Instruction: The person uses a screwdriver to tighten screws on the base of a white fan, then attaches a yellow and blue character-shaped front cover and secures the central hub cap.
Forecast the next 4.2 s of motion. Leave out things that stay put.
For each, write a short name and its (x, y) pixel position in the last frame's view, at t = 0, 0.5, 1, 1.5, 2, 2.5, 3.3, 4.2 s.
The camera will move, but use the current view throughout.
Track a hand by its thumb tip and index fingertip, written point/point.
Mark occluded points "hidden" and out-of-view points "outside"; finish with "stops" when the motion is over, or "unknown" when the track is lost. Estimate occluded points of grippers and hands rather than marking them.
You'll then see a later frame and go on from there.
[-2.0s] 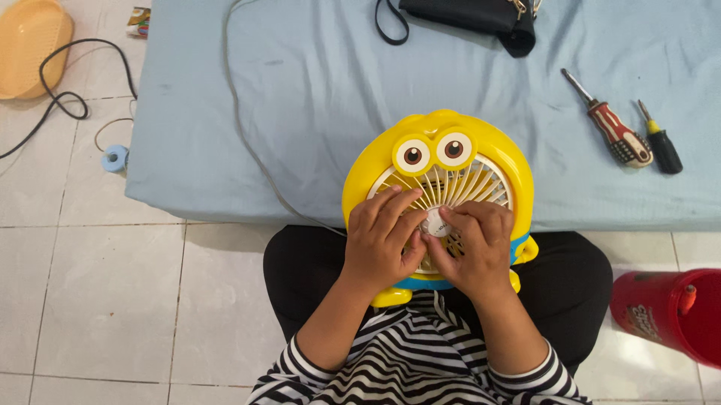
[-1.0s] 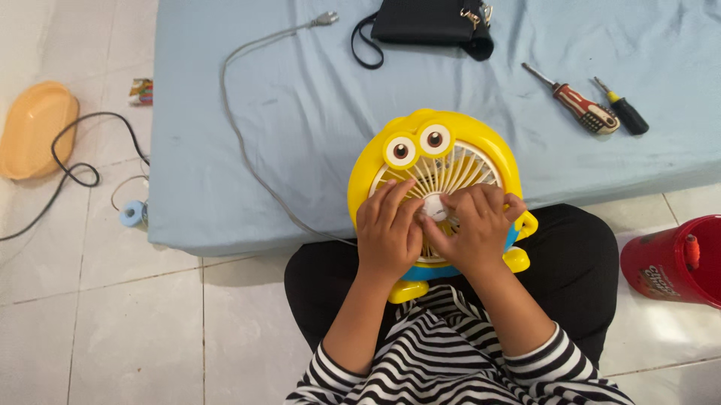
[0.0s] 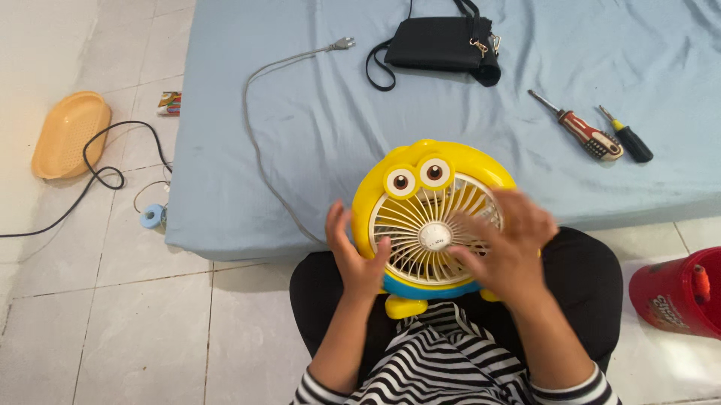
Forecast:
yellow, blue and white character fan: (436, 225) (435, 179) (417, 96) (430, 95) (426, 71) (416, 100) (401, 100) (400, 102)
grey power cord with plug: (250, 135) (250, 135) (250, 135) (203, 152) (231, 129) stops
left hand: (386, 240)/(353, 220) (362, 199)/(348, 177) (365, 155)/(338, 131) (307, 156)/(313, 135) (305, 160)/(289, 145) (304, 168)/(297, 149) (370, 188)/(363, 172) (313, 160)/(329, 157)
right hand: (455, 248)/(472, 214) (508, 183)/(517, 156) (472, 123)/(492, 86) (484, 120)/(494, 90) (488, 92)/(491, 72) (478, 84)/(483, 85) (467, 160)/(474, 144) (527, 115)/(506, 113)

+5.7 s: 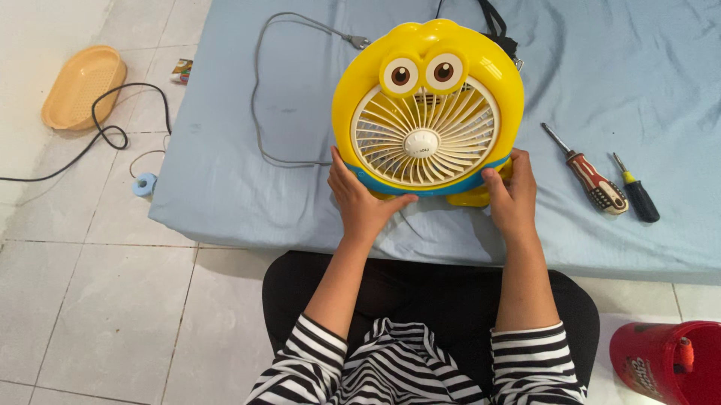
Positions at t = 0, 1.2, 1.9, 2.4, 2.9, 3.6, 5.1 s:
yellow, blue and white character fan: (427, 118) (410, 139) (480, 204) (480, 204) (483, 203) (482, 199) (477, 198)
left hand: (420, 196)/(332, 148) (379, 213)/(342, 191) (473, 309)/(462, 278) (422, 179)/(410, 149) (506, 210)/(526, 182) (483, 203)/(475, 176) (497, 241)/(437, 152)
right hand: (486, 165)/(498, 154) (456, 221)/(456, 157) (583, 200)/(563, 176) (571, 190)/(544, 176) (574, 192)/(549, 168) stops

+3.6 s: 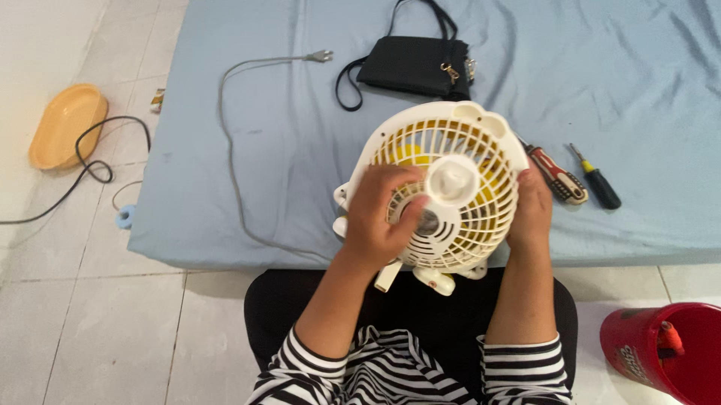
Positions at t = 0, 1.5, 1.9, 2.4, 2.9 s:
yellow, blue and white character fan: (437, 191) (436, 189) (433, 188) (439, 184) (462, 186)
grey power cord with plug: (230, 141) (230, 141) (230, 141) (230, 141) (218, 182)
left hand: (428, 200)/(415, 175) (454, 231)/(382, 153) (428, 191)/(388, 146) (405, 256)/(393, 228) (352, 287)/(346, 278)
right hand: (529, 170)/(509, 152) (527, 165)/(506, 149) (525, 162)/(505, 149) (532, 153)/(511, 149) (544, 150)/(520, 142)

